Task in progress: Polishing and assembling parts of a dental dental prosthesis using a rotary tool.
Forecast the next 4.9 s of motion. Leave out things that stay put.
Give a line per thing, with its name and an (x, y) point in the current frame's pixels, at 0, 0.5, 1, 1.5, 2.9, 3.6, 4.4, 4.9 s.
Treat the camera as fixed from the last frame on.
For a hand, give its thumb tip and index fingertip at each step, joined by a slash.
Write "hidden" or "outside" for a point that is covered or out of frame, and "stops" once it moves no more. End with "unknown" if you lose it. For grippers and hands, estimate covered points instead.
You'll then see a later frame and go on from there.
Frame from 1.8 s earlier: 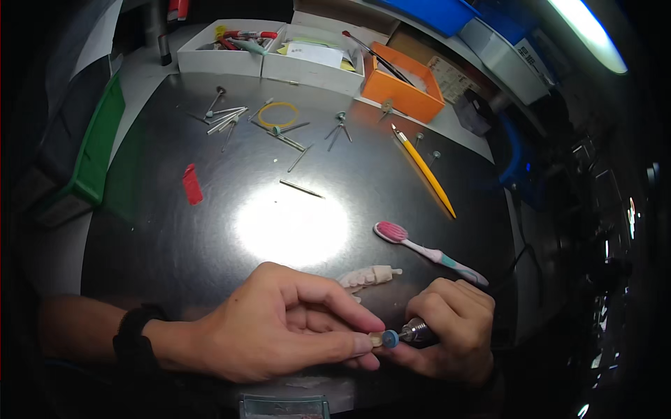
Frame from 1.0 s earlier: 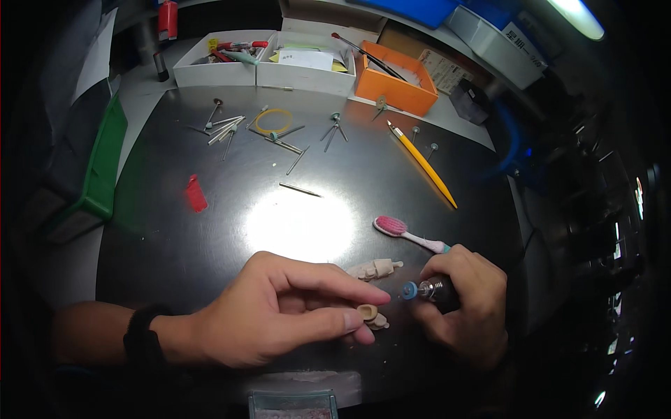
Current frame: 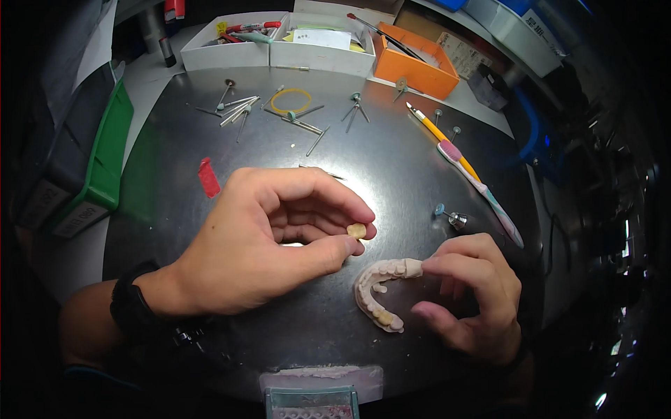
small yellowish dental crown: (356, 230) (387, 258) (419, 307) hidden (415, 299) (413, 301) (411, 304) (408, 305)
plaster dental arch model: (374, 290) (374, 290) (360, 304) (370, 318) (400, 325) (407, 327) (386, 321) (405, 305)
left hand: (346, 248)/(361, 219) (371, 274)/(388, 243) (367, 337)/(384, 287) (351, 345)/(389, 295) (390, 347)/(395, 278) (379, 367)/(405, 296) (365, 377)/(409, 250) (394, 322)/(406, 252)
right hand: (408, 309)/(428, 263) (410, 298)/(423, 261) (413, 308)/(415, 290) (408, 296)/(407, 275) (401, 331)/(414, 286) (400, 333)/(413, 290) (409, 308)/(426, 287) (396, 351)/(429, 298)

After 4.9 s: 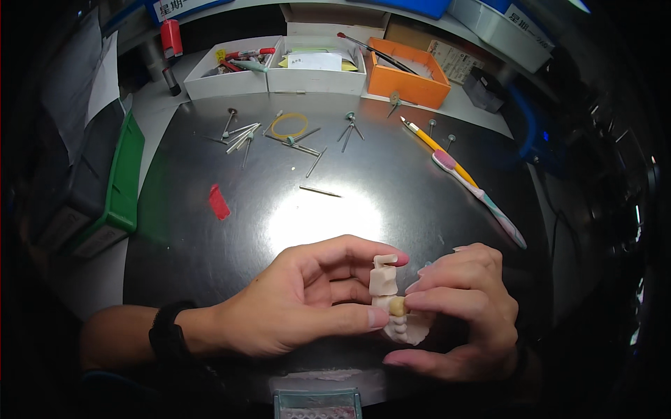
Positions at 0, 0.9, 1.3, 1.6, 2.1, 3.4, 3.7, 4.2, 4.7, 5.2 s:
small yellowish dental crown: (396, 306) (391, 302) (394, 299) (388, 305) (382, 312) (399, 324) (399, 327) (397, 328) stops
rotary handpiece with blue polishing wheel: hidden hidden hidden hidden hidden (448, 313) (445, 316) (440, 320) stops
plaster dental arch model: (394, 306) (380, 314) (384, 305) (381, 315) (381, 315) (387, 286) stops
left hand: (382, 321)/(396, 257) (376, 351)/(375, 294) (377, 345)/(388, 281) (376, 354)/(384, 293) (369, 329)/(377, 301) (381, 325)/(409, 312) (381, 332)/(411, 315) (380, 331)/(408, 315) (378, 335)/(407, 319) (377, 340)/(407, 323)
right hand: (389, 349)/(411, 299) (393, 340)/(392, 293) (394, 338)/(400, 292) (396, 343)/(397, 297) (390, 340)/(395, 304) (386, 335)/(444, 294) (385, 333)/(450, 306) (387, 332)/(445, 307) (386, 334)/(447, 312) (389, 333)/(448, 314)

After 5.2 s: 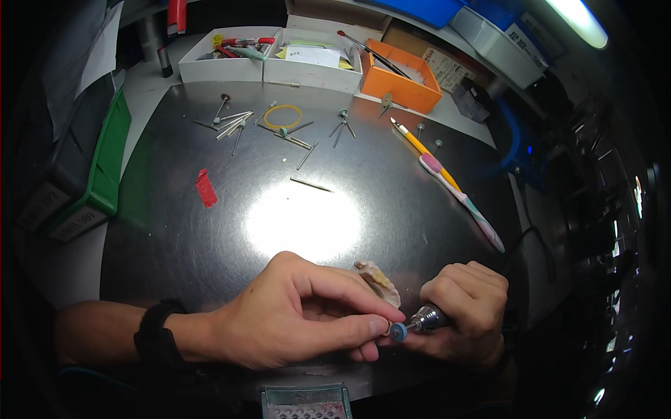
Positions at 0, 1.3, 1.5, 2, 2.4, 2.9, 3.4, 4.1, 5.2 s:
left hand: (370, 335)/(398, 318) (368, 341)/(392, 330) (369, 342)/(393, 331) (372, 342)/(392, 331) (369, 344)/(391, 333) (368, 344)/(390, 333) (368, 344)/(390, 334) (371, 345)/(392, 334) (373, 336)/(392, 325)
right hand: (377, 329)/(435, 311) (382, 332)/(443, 317) (383, 332)/(445, 319) (378, 334)/(442, 319) (379, 336)/(445, 320) (375, 339)/(442, 320) stops

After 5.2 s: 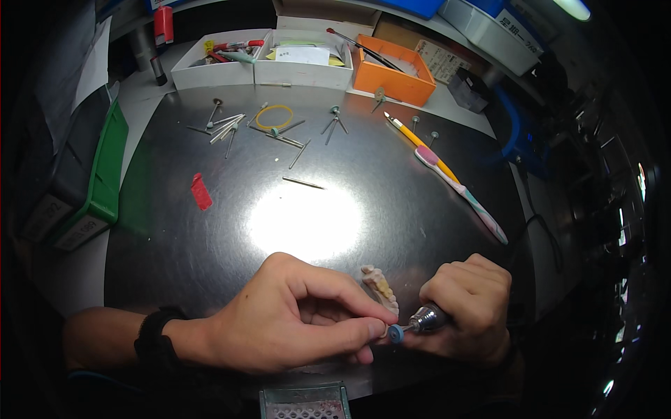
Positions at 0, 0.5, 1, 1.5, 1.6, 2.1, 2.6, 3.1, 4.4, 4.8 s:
small yellowish dental crown: (384, 330) (383, 323) (379, 321) (379, 321) (378, 321) (377, 318) (380, 321) (378, 329) (377, 320) (378, 321)
left hand: (369, 334)/(389, 322) (370, 326)/(389, 315) (366, 324)/(387, 312) (360, 324)/(380, 314) (359, 325)/(379, 314) (362, 319)/(380, 308) (364, 327)/(380, 312) (361, 332)/(377, 320) (363, 317)/(372, 311) (361, 316)/(371, 313)
right hand: (381, 328)/(441, 312) (379, 324)/(439, 309) (377, 325)/(431, 306) (377, 328)/(428, 308) (378, 326)/(429, 307) (381, 325)/(429, 308) (379, 326)/(431, 308) (379, 329)/(433, 311) (374, 329)/(435, 307) (374, 328)/(431, 304)

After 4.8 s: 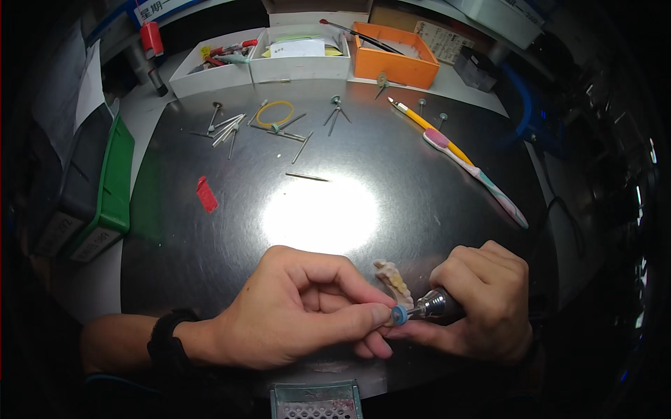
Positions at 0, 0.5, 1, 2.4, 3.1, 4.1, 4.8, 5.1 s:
small yellowish dental crown: (390, 317) (389, 313) (390, 313) (396, 326) (397, 329) hidden (389, 335) (393, 334)
rotary handpiece with blue polishing wheel: (436, 305) (434, 312) (432, 313) (443, 309) (445, 312) (437, 319) (434, 316) (439, 324)
left hand: (371, 313)/(383, 309) (371, 312)/(388, 303) (370, 314)/(389, 303) (378, 330)/(399, 316) (381, 334)/(403, 320) unknown
right hand: (387, 325)/(448, 297) (391, 322)/(448, 301) (392, 324)/(446, 302) (397, 320)/(457, 303) (395, 322)/(463, 305) (396, 325)/(454, 306) stops

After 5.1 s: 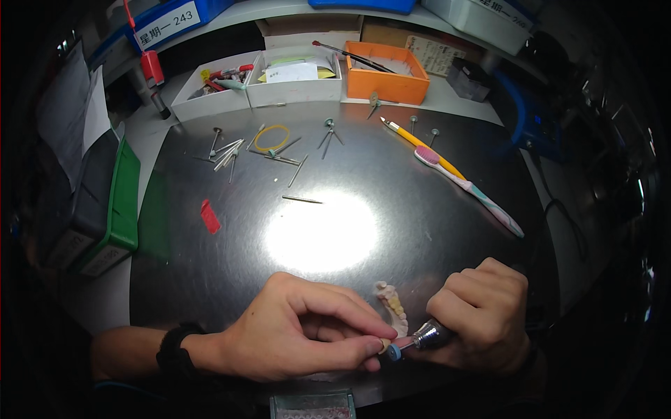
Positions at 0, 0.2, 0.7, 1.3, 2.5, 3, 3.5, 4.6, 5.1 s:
small yellowish dental crown: (384, 346) (383, 341) (373, 309) hidden (378, 321) (380, 325) (384, 326) (379, 309) (362, 282)
rotary handpiece with blue polishing wheel: (431, 335) (425, 337) (423, 368) (421, 367) (445, 366) (452, 372) (454, 371) (426, 382) (467, 385)
plaster dental arch model: (392, 308) (392, 308) (397, 310) (383, 312) (372, 330) (375, 337) (378, 340) (407, 307) (373, 314)
left hand: (365, 350)/(386, 337) (366, 347)/(386, 334) (357, 316)/(381, 296) (353, 347)/(366, 336) (369, 360)/(380, 311) (374, 362)/(378, 320) (378, 365)/(385, 320) (363, 317)/(375, 250) (352, 297)/(369, 245)
right hand: (387, 341)/(448, 321) (388, 339)/(445, 321) (397, 347)/(398, 327) (391, 340)/(399, 316) (397, 342)/(415, 306) (393, 351)/(416, 314) (395, 352)/(419, 312) (415, 331)/(403, 327) (411, 344)/(425, 317)

